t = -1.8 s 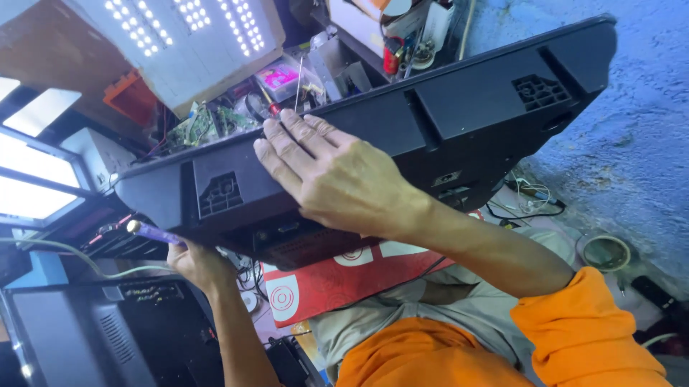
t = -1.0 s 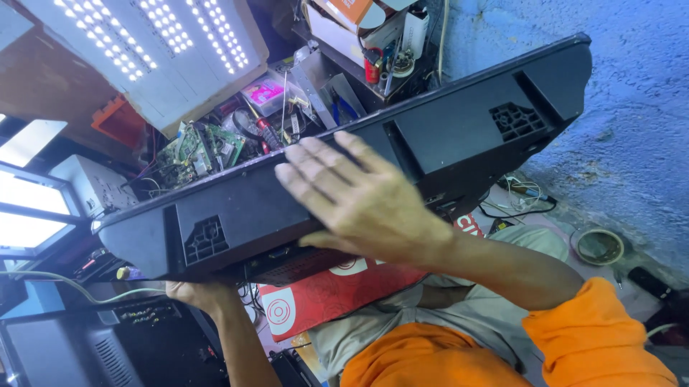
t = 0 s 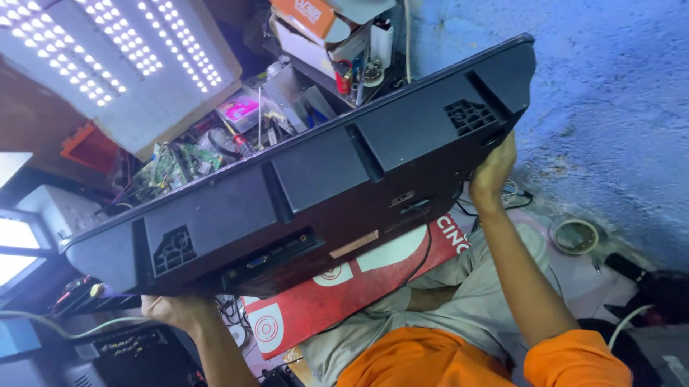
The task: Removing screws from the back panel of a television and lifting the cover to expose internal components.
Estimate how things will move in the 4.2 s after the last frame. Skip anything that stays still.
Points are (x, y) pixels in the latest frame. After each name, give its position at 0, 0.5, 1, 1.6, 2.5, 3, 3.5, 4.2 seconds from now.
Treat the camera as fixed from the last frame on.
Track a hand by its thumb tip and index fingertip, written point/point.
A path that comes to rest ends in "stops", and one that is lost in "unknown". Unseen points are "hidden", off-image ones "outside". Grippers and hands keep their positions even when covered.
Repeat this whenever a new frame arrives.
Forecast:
black television back cover: (323, 199) (323, 200) (326, 206) (321, 199) (341, 215) (345, 226) (350, 228) (350, 230)
black television body: (323, 199) (323, 200) (326, 206) (321, 199) (341, 215) (345, 226) (350, 228) (350, 230)
purple screwdriver: (101, 290) (95, 297) (95, 291) (94, 285) (142, 238) (193, 236) (205, 246) (215, 272)
left hand: (168, 267)/(168, 260) (169, 272)/(167, 273) (144, 304)/(149, 271) (163, 264)/(162, 260) (162, 228)/(188, 254) (206, 228)/(217, 252) (221, 239)/(231, 265) (226, 268)/(226, 283)
right hand: (498, 128)/(486, 119) (484, 127)/(481, 128) (483, 145)/(483, 146) (504, 150)/(493, 125) (498, 146)/(485, 157) (442, 158)/(453, 176) (435, 168)/(445, 186) (450, 180)/(448, 177)

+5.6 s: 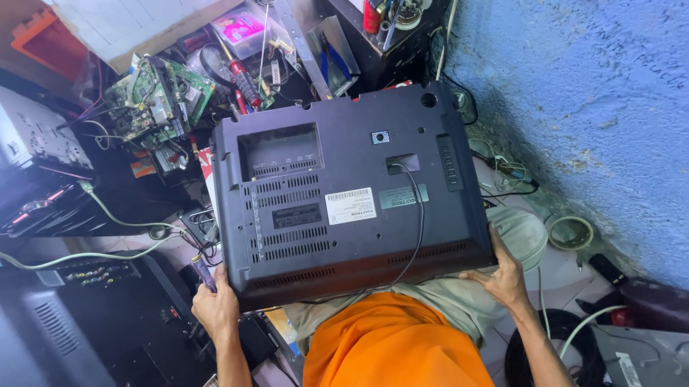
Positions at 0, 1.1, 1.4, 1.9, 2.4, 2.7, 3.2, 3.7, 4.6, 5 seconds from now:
purple screwdriver: (205, 274) (205, 277) (205, 275) (206, 281) (344, 293) (255, 302) (212, 298) (207, 301) (223, 334) (210, 330)
left hand: (218, 266)/(225, 287) (218, 266)/(227, 288) (219, 264)/(227, 289) (218, 272)/(214, 267) (342, 273)/(334, 258) (247, 284)/(234, 273) (224, 283)/(218, 275) (219, 283)/(218, 276) (231, 315)/(219, 311) (222, 312)/(218, 306)
right hand: (463, 275)/(494, 225) (491, 207)/(489, 202) (494, 196)/(491, 193) (483, 196)/(491, 215) (474, 199)/(478, 214) (473, 202)/(479, 207) (482, 180)/(489, 202) (478, 180)/(485, 203) (477, 181)/(472, 199) (480, 191)/(479, 212)

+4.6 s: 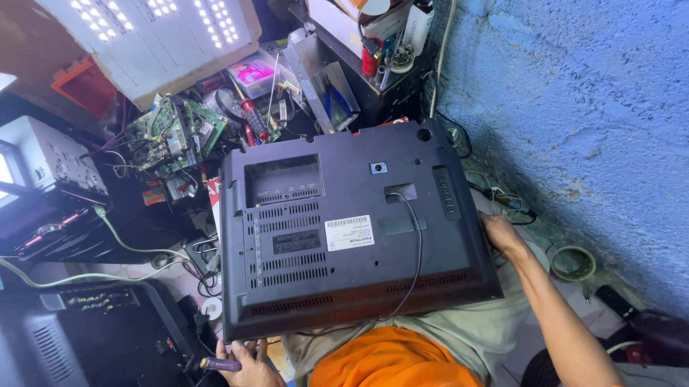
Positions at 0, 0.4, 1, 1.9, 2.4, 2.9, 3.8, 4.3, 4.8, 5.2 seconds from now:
black television back cover: (353, 226) (356, 230) (351, 243) (357, 243) (357, 244) (358, 244) (360, 237) (358, 242) (361, 255) (361, 256)
black television body: (353, 226) (356, 230) (351, 243) (357, 243) (357, 244) (358, 244) (360, 237) (358, 242) (361, 255) (361, 256)
purple screwdriver: (222, 364) (209, 361) (193, 342) (203, 347) (196, 349) (194, 350) (199, 333) (206, 290) (212, 324) (208, 321)
left hand: (231, 344)/(220, 340) (222, 341)/(219, 335) (209, 329)/(206, 324) (216, 333)/(212, 324) (210, 334)/(214, 325) (208, 334)/(213, 325) (209, 325)/(214, 325) (217, 287)/(225, 278) (223, 321)/(224, 307) (221, 317)/(226, 304)
right hand: (474, 210)/(471, 228) (478, 220)/(478, 240) (484, 255)/(491, 285) (495, 253)/(486, 273) (492, 251)/(491, 271) (496, 242)/(486, 260) (486, 229)/(486, 250) (493, 224)/(476, 224) (484, 228)/(486, 250) (483, 215)/(470, 212)

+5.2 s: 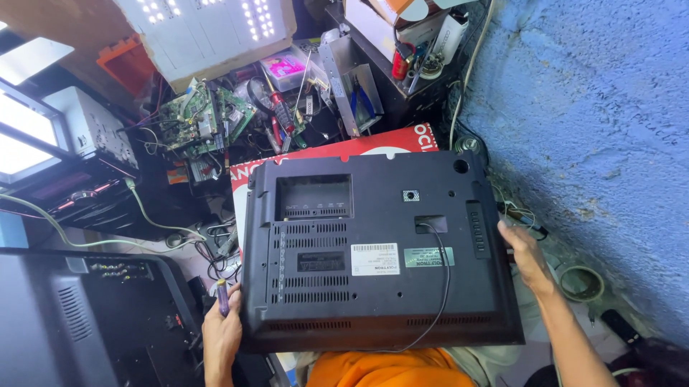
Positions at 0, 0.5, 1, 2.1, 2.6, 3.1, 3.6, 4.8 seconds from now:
black television back cover: (377, 250) (378, 250) (378, 247) (378, 246) (381, 246) (379, 244) (382, 241) (381, 230)
black television body: (377, 250) (378, 250) (377, 248) (378, 248) (382, 246) hidden hidden (375, 345)
purple screwdriver: (223, 298) (232, 284) (229, 279) (225, 264) (222, 260) (211, 258) (205, 257) (212, 362)
left hand: (236, 295)/(240, 284) (241, 281)/(240, 272) (241, 277)/(242, 270) (238, 262)/(244, 263) (239, 259)/(248, 261) (232, 253)/(244, 254) (227, 252)/(239, 242) (214, 356)/(218, 361)
right hand: (500, 222)/(486, 219) (498, 204)/(491, 219) (493, 209)/(492, 209) (495, 207)/(491, 200) (497, 207)/(492, 205) (495, 207)/(491, 199) (504, 211)/(499, 195) (506, 196)/(497, 182)

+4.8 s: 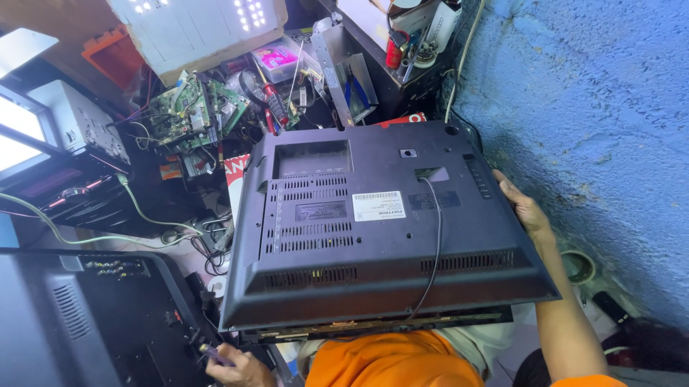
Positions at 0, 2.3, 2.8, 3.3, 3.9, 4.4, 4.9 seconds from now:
right hand: (501, 183)/(492, 170) (498, 181)/(494, 170) (500, 180)/(495, 168) (503, 180)/(495, 168) (503, 180)/(493, 167) (484, 258)/(471, 190) (439, 318)/(404, 243)

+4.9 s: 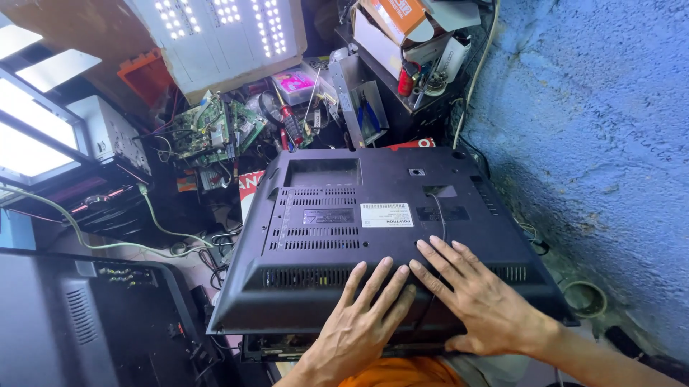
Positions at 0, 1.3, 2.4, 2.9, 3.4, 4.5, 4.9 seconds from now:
black power cord: (444, 231) (367, 274) (399, 289) (373, 303) (409, 290) (398, 215) (426, 214)
left hand: (390, 311)/(410, 289) (309, 303)/(309, 292) (385, 338)/(371, 341) (284, 345)/(285, 339) (333, 209)/(313, 226) (363, 213)/(346, 226) (420, 201)/(412, 198)
right hand: (443, 343)/(411, 263) (445, 333)/(404, 288) (455, 328)/(413, 250) (453, 330)/(406, 258) (446, 332)/(402, 273) (446, 327)/(416, 239) (447, 322)/(401, 248)

